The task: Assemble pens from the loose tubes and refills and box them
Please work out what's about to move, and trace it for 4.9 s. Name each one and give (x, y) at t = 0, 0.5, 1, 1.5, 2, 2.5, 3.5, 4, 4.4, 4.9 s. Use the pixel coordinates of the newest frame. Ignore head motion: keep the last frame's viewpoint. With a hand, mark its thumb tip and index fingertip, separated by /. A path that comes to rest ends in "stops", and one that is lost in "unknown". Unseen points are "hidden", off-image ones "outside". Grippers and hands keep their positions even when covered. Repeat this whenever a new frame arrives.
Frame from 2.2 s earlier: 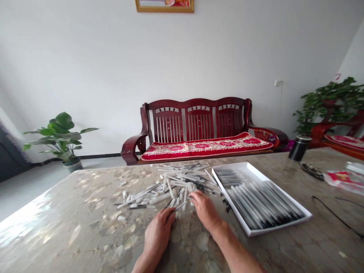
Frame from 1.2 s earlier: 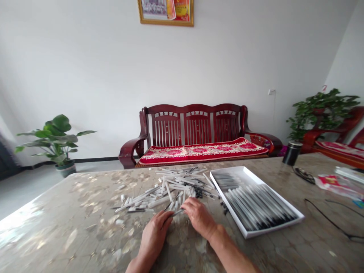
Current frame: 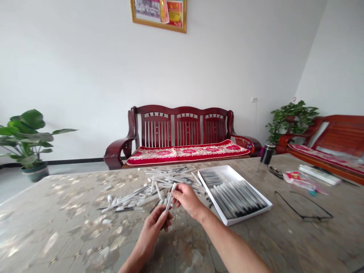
translucent white pen: (169, 200) (236, 176) (231, 191) hidden hidden hidden hidden hidden hidden hidden
left hand: (168, 210)/(171, 209) (166, 209)/(167, 208) (165, 210)/(167, 210) (155, 210)/(160, 208) (156, 211)/(161, 207) (151, 208)/(153, 196) (153, 201)/(152, 203) (148, 203)/(147, 203) (153, 200)/(152, 203) (149, 203)/(149, 201)
right hand: (169, 190)/(171, 193) (233, 172)/(234, 175) (232, 186)/(233, 188) (187, 188)/(184, 188) (180, 188)/(179, 187) (178, 201)/(176, 202) (194, 190)/(192, 191) (177, 200)/(174, 201) (176, 202)/(172, 204) (191, 189)/(188, 191)

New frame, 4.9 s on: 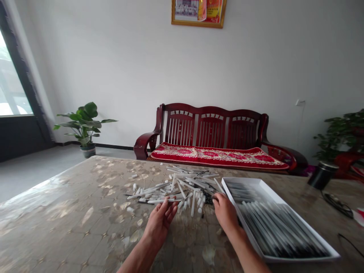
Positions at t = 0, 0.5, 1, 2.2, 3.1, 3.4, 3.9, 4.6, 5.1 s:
translucent pen tube: (163, 201) (168, 203) (170, 205) (170, 206) (170, 207) (170, 207) (170, 207) (170, 206) (169, 204)
small black pen tip: hidden (204, 199) (188, 206) (185, 209) (186, 210) (186, 210) (185, 210) hidden hidden
left hand: (169, 201)/(169, 199) (174, 204)/(173, 203) (177, 206)/(176, 204) (181, 207)/(179, 208) (183, 208)/(181, 208) (183, 208)/(181, 209) (183, 208)/(181, 209) (181, 206)/(179, 212) (175, 207)/(176, 206)
right hand: (214, 197)/(210, 198) (205, 202)/(203, 203) (190, 208)/(187, 208) (189, 205)/(187, 213) (189, 204)/(189, 217) (189, 205)/(189, 218) (187, 206)/(188, 217) (190, 202)/(192, 216) (197, 200)/(193, 211)

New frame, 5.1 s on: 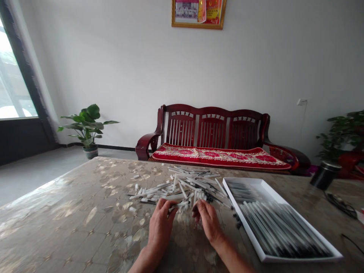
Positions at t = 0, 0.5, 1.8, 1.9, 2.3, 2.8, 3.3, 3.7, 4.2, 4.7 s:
translucent pen tube: (171, 204) (169, 203) (175, 204) (176, 204) (176, 206) (177, 204) (200, 192) (246, 199) (252, 215) hidden
translucent pen cap: hidden hidden (193, 202) (193, 203) (190, 206) (191, 202) (214, 184) (243, 183) hidden hidden
left hand: (176, 207)/(178, 205) (177, 202)/(177, 202) (179, 202)/(176, 205) (179, 202)/(176, 205) (180, 205)/(178, 206) (180, 203)/(177, 205) (187, 211)/(185, 204) (180, 206)/(178, 202) (177, 203)/(173, 201) (174, 202)/(172, 201)
right hand: (198, 200)/(194, 210) (208, 207)/(202, 206) (193, 204)/(194, 202) (193, 204)/(193, 202) (189, 205)/(191, 206) (188, 205)/(189, 201) (206, 187)/(205, 187) (240, 189)/(242, 193) (251, 209)/(249, 206) (188, 197)/(191, 195)

